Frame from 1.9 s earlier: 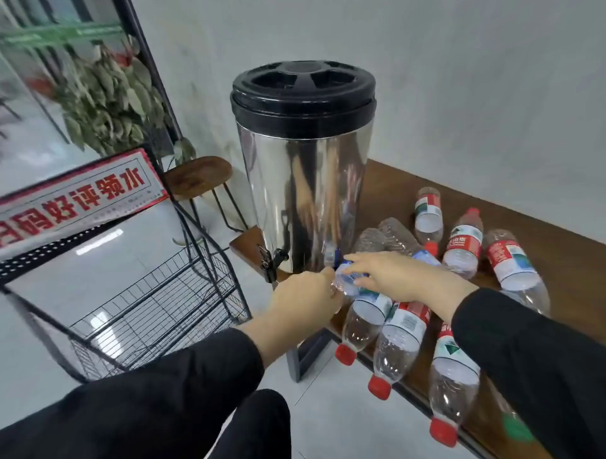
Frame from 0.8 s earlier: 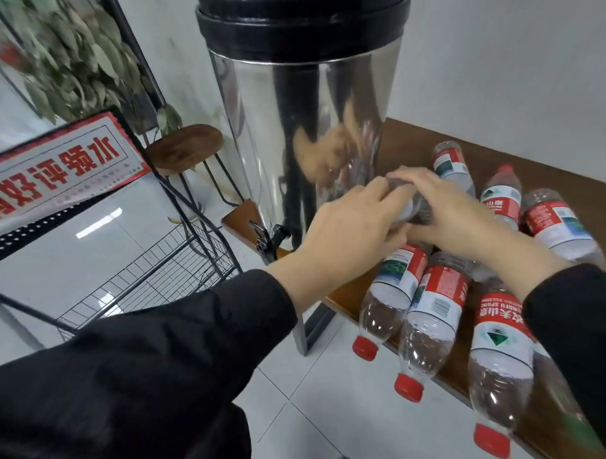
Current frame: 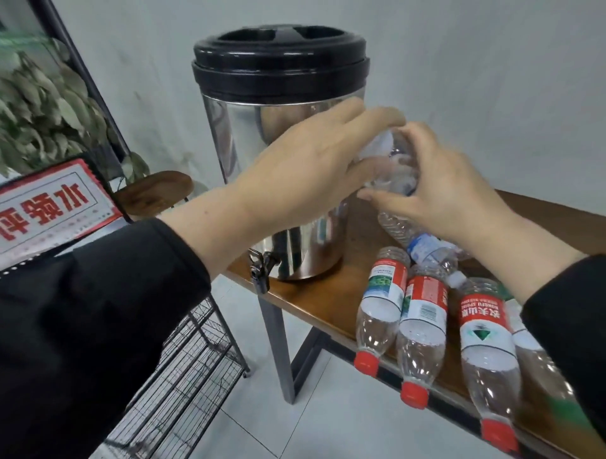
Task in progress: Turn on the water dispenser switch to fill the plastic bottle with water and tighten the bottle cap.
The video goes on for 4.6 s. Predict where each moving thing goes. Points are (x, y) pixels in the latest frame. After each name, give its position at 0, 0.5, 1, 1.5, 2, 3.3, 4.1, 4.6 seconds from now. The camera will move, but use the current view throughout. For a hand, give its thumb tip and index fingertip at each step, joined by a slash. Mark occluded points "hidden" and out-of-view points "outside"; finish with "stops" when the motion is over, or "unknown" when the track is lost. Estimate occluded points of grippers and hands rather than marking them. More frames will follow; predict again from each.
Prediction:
clear bottle with blue label: (394, 166) (228, 281) (204, 397) (276, 365) (258, 342) stops
white bottle cap: (379, 145) (193, 170) (170, 284) hidden hidden hidden hidden hidden
black dispenser tap lever: (256, 259) (256, 259) (256, 259) (256, 259) (260, 264) (259, 272) stops
left hand: (387, 155)/(387, 121) (197, 191)/(232, 149) (192, 287)/(154, 279) (217, 240)/(236, 232) (248, 250)/(257, 253) (213, 298)/(224, 290) (195, 316)/(207, 329) (216, 330)/(232, 323)
right hand: (360, 194)/(380, 131) (165, 268)/(222, 195) (169, 385)/(218, 335) (249, 347)/(282, 318) (241, 324)/(271, 301) (238, 321)/(271, 293) stops

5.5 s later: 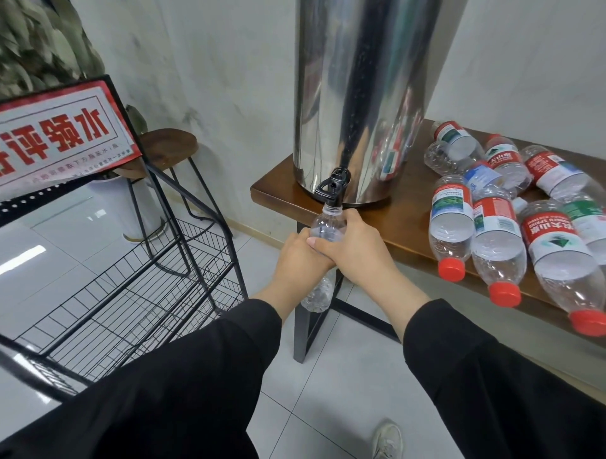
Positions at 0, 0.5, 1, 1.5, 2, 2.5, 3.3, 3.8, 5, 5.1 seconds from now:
left hand: (328, 255)/(327, 253) (344, 250)/(322, 239) (342, 250)/(319, 234) (344, 255)/(321, 241) stops
right hand: (308, 236)/(335, 216) (377, 199)/(380, 207) (370, 203)/(377, 215) (374, 204)/(379, 220) stops

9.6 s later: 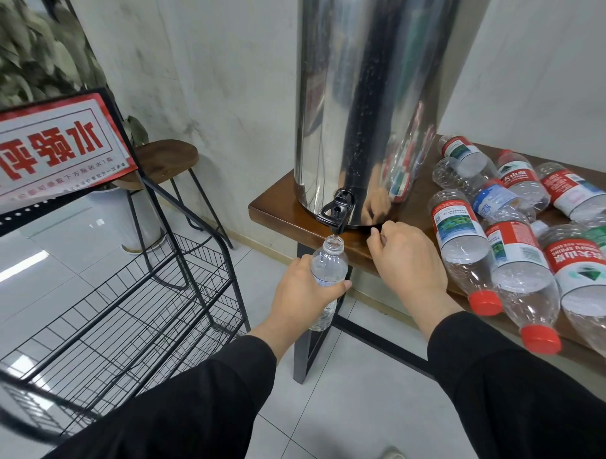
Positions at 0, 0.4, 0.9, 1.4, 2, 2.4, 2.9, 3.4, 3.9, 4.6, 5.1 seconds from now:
black dispenser tap lever: (335, 210) (335, 210) (335, 210) (335, 210) (332, 213) (331, 213) (331, 213) (330, 214) (331, 214) (328, 212) (347, 183)
right hand: (376, 229)/(384, 245) (376, 229)/(384, 245) (377, 229)/(385, 245) (377, 226)/(385, 244) (318, 212)/(312, 203) (317, 224)/(309, 205) (311, 229)/(311, 212) (312, 229)/(316, 216) (316, 227)/(317, 214) (318, 219)/(329, 218) (357, 160)/(352, 159)

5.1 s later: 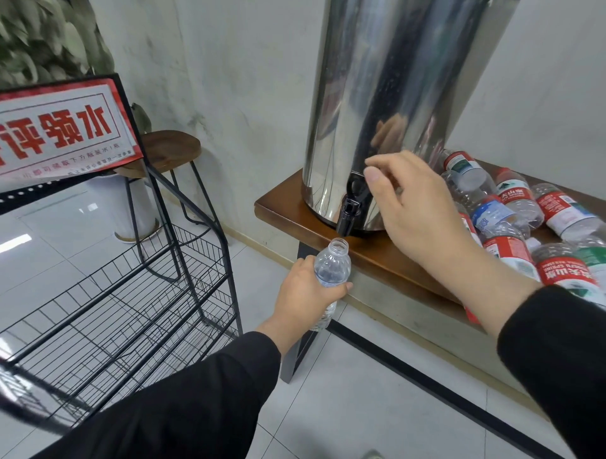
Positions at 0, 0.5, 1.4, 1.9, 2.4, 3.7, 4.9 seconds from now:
clear bottle with blue label: (329, 282) (320, 303) (294, 427) outside outside (452, 446) (475, 223)
left hand: (352, 281)/(326, 263) (353, 306)/(328, 279) (232, 233)/(270, 207) outside/(354, 318) (336, 386)/(366, 363) (589, 197)/outside (479, 268)/(453, 227)
right hand: (372, 167)/(365, 165) (348, 345)/(371, 270) (252, 419)/(290, 357) outside/(269, 378) outside/(266, 384) (360, 423)/(389, 294) (552, 183)/(518, 180)

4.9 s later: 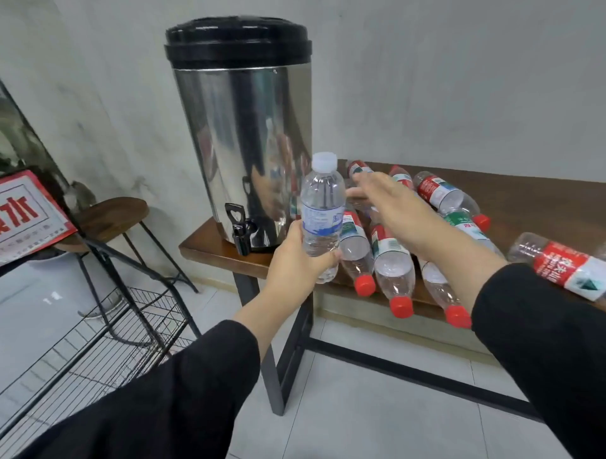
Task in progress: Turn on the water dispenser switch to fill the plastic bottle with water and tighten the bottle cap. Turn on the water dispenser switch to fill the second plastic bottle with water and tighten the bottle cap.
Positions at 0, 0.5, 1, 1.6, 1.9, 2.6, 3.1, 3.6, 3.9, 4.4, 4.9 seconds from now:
clear bottle with blue label: (322, 220) (338, 203) (343, 194) (342, 187) stops
white bottle cap: (324, 162) (340, 152) (345, 146) stops
black dispenser tap lever: (235, 213) (235, 213) (235, 213) (235, 213) (235, 213) (235, 213) (235, 213) (237, 208) (240, 209) (238, 238) (261, 226)
clear bottle with red and white label: (353, 244) (367, 230) (369, 224) (385, 191) (406, 188) (207, 343) (221, 337) (241, 316) (249, 308) (251, 304) (257, 305)
red bottle cap: (365, 285) (388, 266) (401, 231) (418, 182) (454, 121) (198, 262) (201, 213) (238, 211) (239, 215) (242, 254) hidden
left hand: (342, 253)/(320, 226) (354, 231)/(331, 210) (358, 223)/(332, 201) (349, 244)/(336, 215) (367, 222)/(350, 194) (241, 341)/(217, 291) (235, 332)/(229, 297) (257, 313)/(236, 285) (264, 308)/(242, 280) (265, 307)/(244, 279) (269, 308)/(250, 280)
right hand: (351, 180)/(346, 181) (366, 239)/(365, 218) (377, 245)/(376, 215) (403, 184)/(410, 170) (424, 120)/(439, 105) (179, 254)/(213, 279) (214, 206)/(196, 210) (222, 223)/(247, 225) (225, 218)/(248, 222) (225, 258)/(227, 218) (284, 235)/(284, 249)

